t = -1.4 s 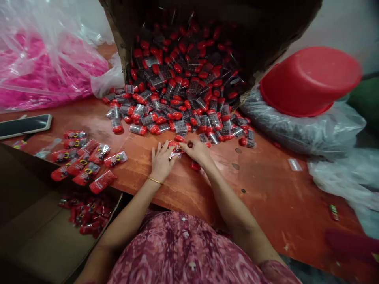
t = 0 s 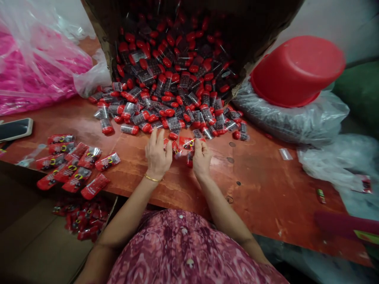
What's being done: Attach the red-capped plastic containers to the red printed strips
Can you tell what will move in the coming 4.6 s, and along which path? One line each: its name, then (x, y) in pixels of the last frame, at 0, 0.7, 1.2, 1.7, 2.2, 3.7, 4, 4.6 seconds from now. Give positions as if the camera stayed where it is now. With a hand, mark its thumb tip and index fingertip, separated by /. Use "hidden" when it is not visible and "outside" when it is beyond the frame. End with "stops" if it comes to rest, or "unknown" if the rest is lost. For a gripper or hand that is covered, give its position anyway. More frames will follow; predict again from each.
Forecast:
red printed plastic sleeve: (186, 144) (172, 154) (174, 157) (179, 168) (182, 172) (166, 162) (171, 158) (161, 157)
red-capped clear container: (190, 159) (190, 159) (197, 168) (194, 182) (193, 181) (173, 166) (176, 166) (169, 162)
left hand: (173, 142)/(167, 134) (167, 147)/(164, 152) (171, 151)/(170, 158) (180, 162)/(179, 164) (182, 163)/(181, 165) (184, 163)/(183, 160) (183, 161)/(183, 163) (174, 157)/(176, 160)
right hand: (197, 139)/(194, 149) (208, 155)/(197, 145) (197, 173)/(194, 175) (195, 182)/(196, 187) (193, 181)/(190, 183) (182, 171)/(178, 174) (182, 166)/(179, 169) (177, 167)/(176, 168)

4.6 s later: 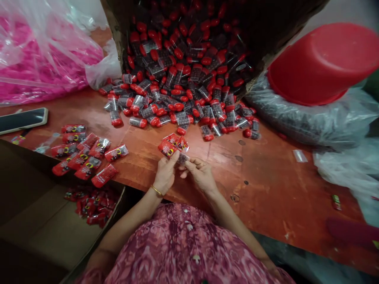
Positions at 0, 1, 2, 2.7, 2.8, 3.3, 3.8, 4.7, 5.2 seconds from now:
red printed plastic sleeve: (169, 150) (125, 152) stops
red-capped clear container: (177, 155) (126, 152) stops
red printed plastic sleeve: hidden (181, 145) (188, 153) (182, 153) (184, 155) (186, 159) (185, 163) (185, 155) (179, 150)
red-capped clear container: (207, 133) (208, 150) (212, 153) (205, 163) (203, 167) (206, 175) (200, 174) (196, 163) (191, 157)
left hand: (182, 151)/(183, 155) (186, 145)/(179, 141) (188, 152)/(185, 154) (185, 149)/(181, 153) (184, 149)/(181, 153) (188, 150)/(185, 156) (188, 152)/(186, 160) (195, 160)/(189, 157) (188, 152)/(185, 152)
right hand: (185, 162)/(183, 163) (198, 157)/(201, 149) (186, 156)/(182, 162) (206, 165)/(202, 158) (204, 170)/(202, 157) (198, 183)/(199, 167) (194, 181)/(193, 167) (195, 164)/(196, 154) (194, 162)/(196, 164)

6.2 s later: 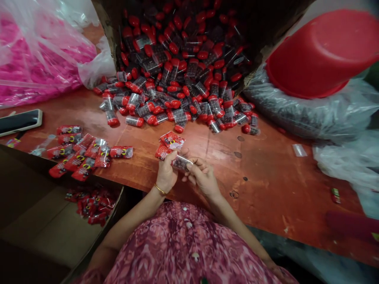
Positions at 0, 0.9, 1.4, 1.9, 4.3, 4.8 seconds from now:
red printed plastic sleeve: (165, 154) (172, 154) (169, 151) (174, 147) (200, 154) (192, 147)
red-capped clear container: (180, 163) (183, 162) (182, 163) (183, 158) (203, 166) (204, 157)
left hand: (179, 150)/(179, 152) (173, 144)/(176, 146) (166, 140)/(172, 145) (169, 142)/(177, 140) (200, 143)/(205, 146) (193, 140)/(195, 143)
right hand: (186, 163)/(187, 166) (186, 165)/(187, 164) (185, 168)/(182, 164) (186, 161)/(185, 160) (207, 152)/(199, 153) (210, 153)/(212, 155)

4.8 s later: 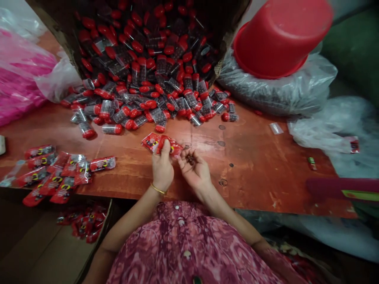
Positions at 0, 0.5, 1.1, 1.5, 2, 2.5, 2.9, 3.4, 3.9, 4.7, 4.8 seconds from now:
red printed plastic sleeve: (170, 147) (172, 156) (167, 150) (180, 145) (182, 148) (170, 147) (155, 154) (157, 154) (158, 156) (165, 163) (165, 163)
red-capped clear container: (187, 153) (187, 144) (187, 144) (187, 145) (189, 149) (184, 149) (175, 147) (181, 151) (177, 152) stops
bunch of dark pins: (191, 159) (202, 134) (200, 135) (196, 135) (193, 141) hidden hidden hidden hidden hidden hidden
left hand: (169, 140)/(173, 143) (172, 148)/(175, 150) (182, 149)/(173, 146) (189, 147)/(185, 144) (192, 154)/(187, 154) (187, 150)/(184, 148) (152, 143)/(159, 142) (154, 146)/(157, 141) (153, 145)/(158, 139) (159, 154)/(167, 153) (160, 154)/(167, 152)
right hand: (192, 149)/(194, 151) (205, 121)/(203, 125) (203, 121)/(200, 126) (198, 122)/(195, 127) (197, 124)/(194, 132) (191, 139)/(190, 134) (177, 149)/(175, 148) (181, 155)/(179, 151) (184, 157)/(182, 159) (172, 167)/(173, 172) (171, 168)/(172, 176)

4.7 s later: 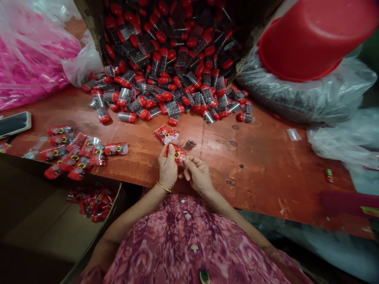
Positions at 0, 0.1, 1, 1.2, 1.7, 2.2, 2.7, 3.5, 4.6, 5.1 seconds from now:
red printed plastic sleeve: (177, 154) (178, 154) (184, 162) (178, 162) (177, 150) (185, 143) (185, 144) (188, 148) (173, 150) (171, 149)
left hand: (173, 144)/(180, 144) (174, 144)/(180, 143) (195, 165)/(193, 163) (190, 163)/(190, 159) (188, 154)/(185, 142) (193, 146)/(195, 140) (193, 146)/(195, 141) (193, 148)/(192, 145) (178, 153)/(177, 154) (172, 146)/(171, 150)
right hand: (184, 158)/(184, 164) (183, 159)/(182, 167) (194, 163)/(190, 168) (194, 164)/(191, 163) (201, 148)/(198, 143) (195, 142)/(193, 140) (197, 144)/(193, 143) (182, 128)/(186, 116) (178, 153)/(179, 160) (203, 151)/(209, 140)

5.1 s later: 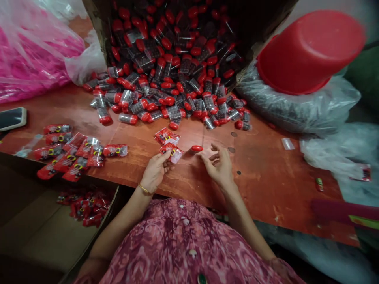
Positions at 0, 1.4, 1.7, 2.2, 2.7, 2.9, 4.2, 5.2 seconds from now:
red printed plastic sleeve: (172, 153) (178, 156) (173, 154) (176, 149) (177, 146) (174, 145) (166, 140) (188, 167)
red-capped clear container: (195, 150) (191, 168) (188, 164) (185, 162) (186, 162) (186, 162) (191, 159) (207, 153)
left hand: (174, 150)/(171, 154) (180, 153)/(179, 156) (180, 154)/(178, 155) (180, 150)/(180, 152) (184, 154)/(186, 155) (187, 154)/(188, 153) (166, 128)/(172, 135) (188, 172)/(183, 177)
right hand: (203, 156)/(209, 146) (189, 172)/(186, 172) (187, 169)/(183, 169) (186, 165)/(181, 164) (184, 165)/(182, 165) (183, 165)/(180, 166) (189, 165)/(186, 161) (204, 167)/(210, 151)

